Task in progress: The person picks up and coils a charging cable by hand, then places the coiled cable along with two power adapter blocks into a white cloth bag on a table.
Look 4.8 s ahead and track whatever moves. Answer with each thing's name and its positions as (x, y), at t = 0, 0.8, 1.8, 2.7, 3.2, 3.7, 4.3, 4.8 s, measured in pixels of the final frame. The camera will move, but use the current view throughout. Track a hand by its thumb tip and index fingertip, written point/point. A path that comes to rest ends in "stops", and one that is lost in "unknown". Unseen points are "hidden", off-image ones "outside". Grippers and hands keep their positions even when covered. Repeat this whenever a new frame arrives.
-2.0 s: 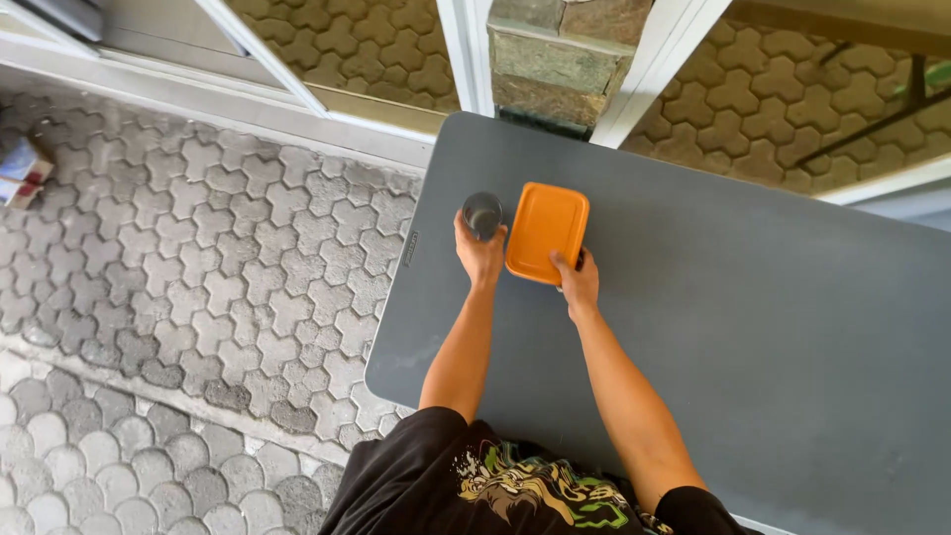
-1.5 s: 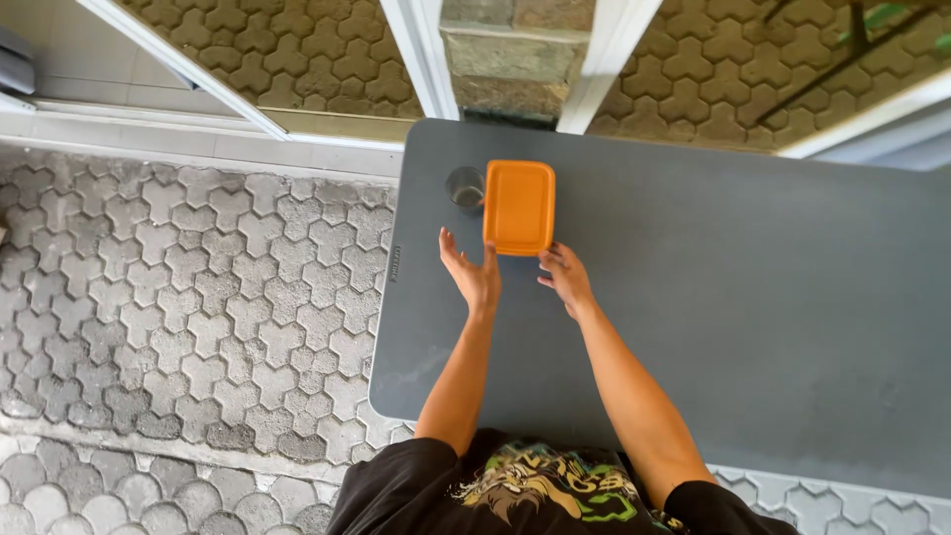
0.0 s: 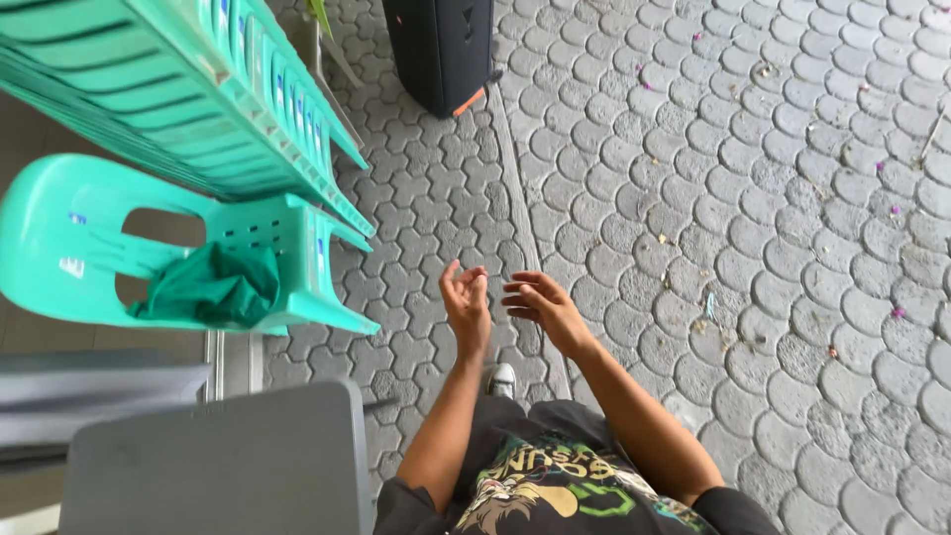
left hand: (482, 277)/(455, 261) (638, 19)/(634, 12) outside outside outside outside outside outside
right hand: (526, 287)/(516, 275) outside outside outside outside outside outside outside

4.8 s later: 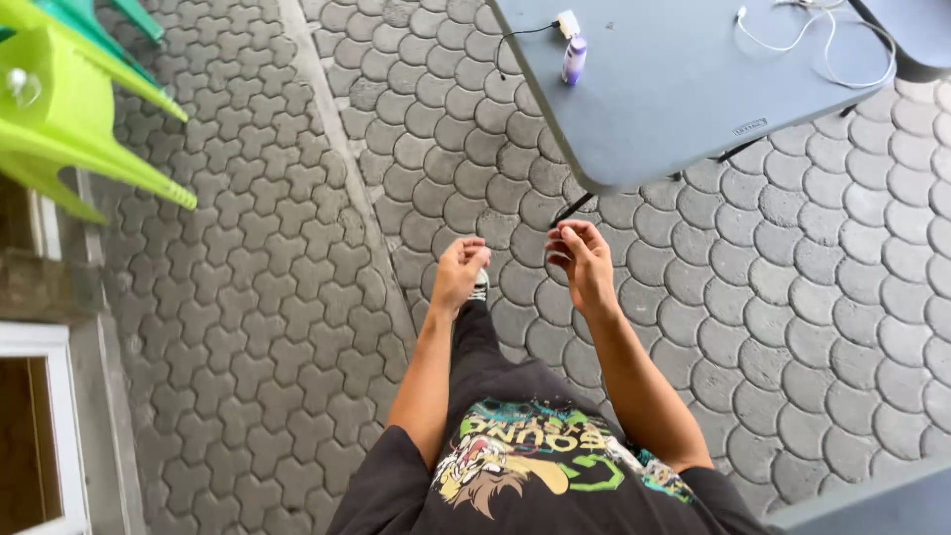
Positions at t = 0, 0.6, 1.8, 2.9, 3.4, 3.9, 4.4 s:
white power adapter with black cord: (568, 24) (568, 24) outside outside (625, 58) (685, 138) (733, 137)
left hand: (485, 254)/(484, 243) (571, 36)/(568, 20) outside outside (619, 58)/(641, 62) (685, 136)/(701, 148) (736, 138)/(730, 149)
right hand: (567, 229)/(563, 224) (585, 56)/(583, 55) outside outside (653, 23)/(653, 21) (698, 120)/(705, 107) (749, 121)/(749, 114)

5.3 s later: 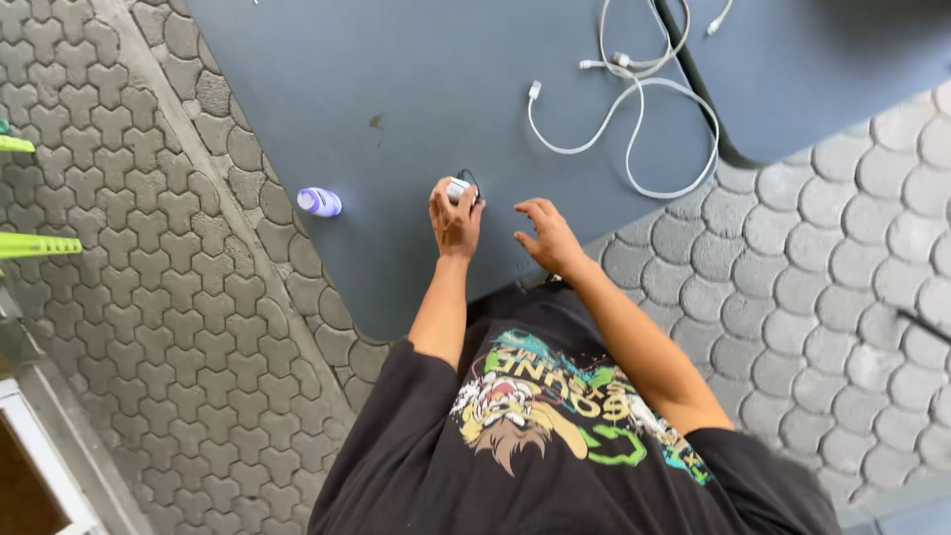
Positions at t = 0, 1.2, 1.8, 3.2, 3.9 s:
white charging cable: (632, 131) (628, 136) (606, 143) (597, 145) (621, 120)
left hand: (484, 203)/(475, 189) (581, 111)/(586, 124) (582, 133)/(585, 139) (598, 169)/(601, 173) (564, 144)/(561, 147)
right hand: (517, 237)/(515, 207) (600, 125)/(592, 116) (598, 76)/(585, 43) (625, 125)/(614, 112) (734, 55)/(706, 71)

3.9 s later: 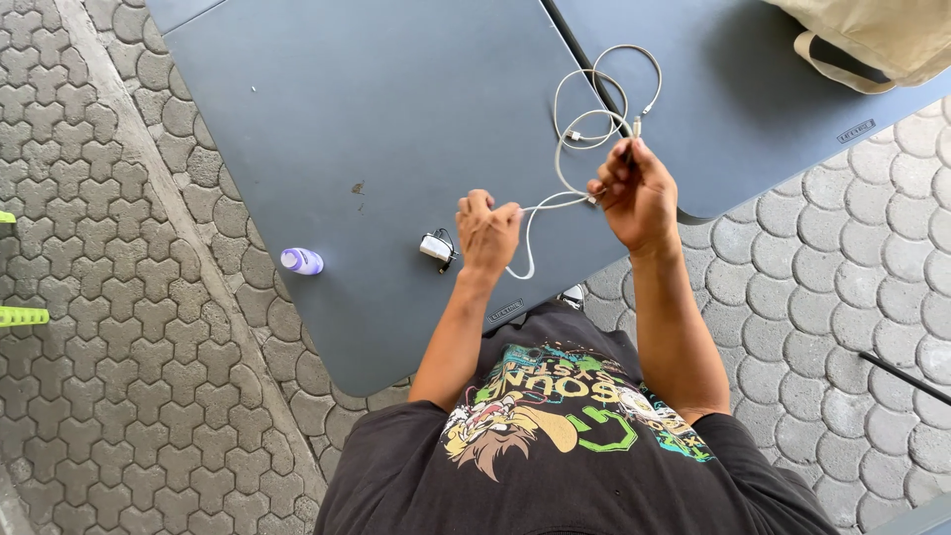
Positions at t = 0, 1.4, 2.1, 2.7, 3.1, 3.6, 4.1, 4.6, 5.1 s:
white charging cable: (565, 190) (533, 234) (632, 165) (672, 170) (571, 193) (524, 237) (499, 236) (500, 217) (493, 214)
beige charging cable: (605, 92) (605, 92) (605, 92) (605, 92) (605, 92) (605, 92) (605, 92) (606, 85) (559, 105)
left hand: (517, 211)/(515, 214) (535, 197)/(521, 180) (548, 153)/(551, 179) (554, 192)/(556, 176) (569, 187)/(576, 187) (521, 214)/(527, 191) (490, 216)/(492, 210) (485, 205)/(472, 189) (485, 155)/(523, 164)
right hand: (643, 140)/(623, 151) (539, 203)/(540, 220) (676, 154)/(664, 148) (712, 169)/(693, 158) (577, 180)/(569, 197) (536, 201)/(541, 226) (509, 232)/(511, 217) (578, 161)/(578, 133) (519, 154)/(519, 145)

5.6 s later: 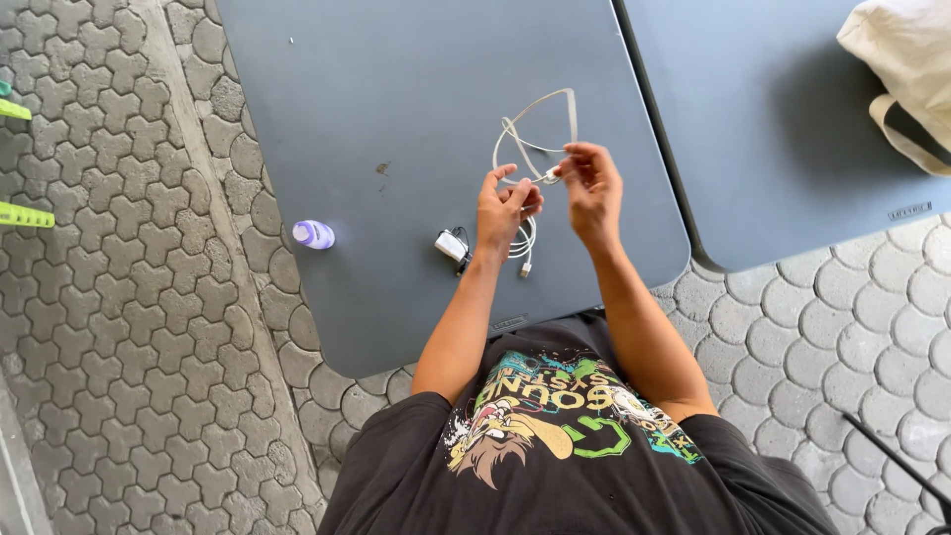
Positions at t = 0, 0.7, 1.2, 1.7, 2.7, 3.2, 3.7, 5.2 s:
beige charging cable: (535, 141) (643, 142) (647, 143) (657, 168) (640, 218) (642, 162) (705, 175) (677, 230)
left hand: (525, 180)/(512, 167) (584, 171)/(578, 150) (624, 93)/(636, 91) (641, 198)/(656, 189) (621, 198)/(648, 212) (610, 154)/(590, 164) (602, 118)/(604, 123) (666, 204)/(667, 201)
right hand: (564, 162)/(566, 147) (711, 153)/(720, 138) (644, 175)/(639, 149) (740, 123)/(704, 93) (635, 168)/(622, 167) (692, 146)/(664, 152) (745, 173)/(729, 160) (661, 196)/(646, 211)

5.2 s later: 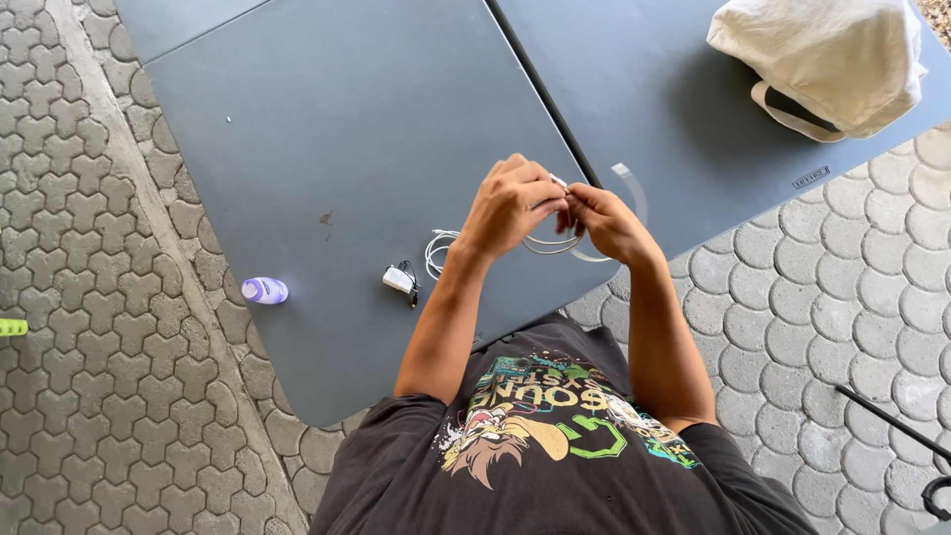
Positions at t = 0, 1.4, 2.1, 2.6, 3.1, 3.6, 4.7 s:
white charging cable: (440, 254) (440, 254) (440, 254) (440, 254) (440, 254) (440, 254) (416, 287)
beige charging cable: (572, 223) (629, 162) (583, 182) (554, 210) (529, 220) (458, 258) (467, 272)
left hand: (564, 202)/(562, 200) (539, 187)/(535, 171) (534, 204)/(538, 204) (539, 188)/(549, 187) (516, 201)/(524, 203) (422, 272)/(413, 262) (429, 269)/(407, 263)
right hand: (566, 198)/(557, 214) (668, 182)/(660, 170) (615, 163)/(607, 169) (576, 189)/(558, 201) (548, 210)/(537, 208) (476, 254)/(471, 255) (468, 254)/(464, 253)

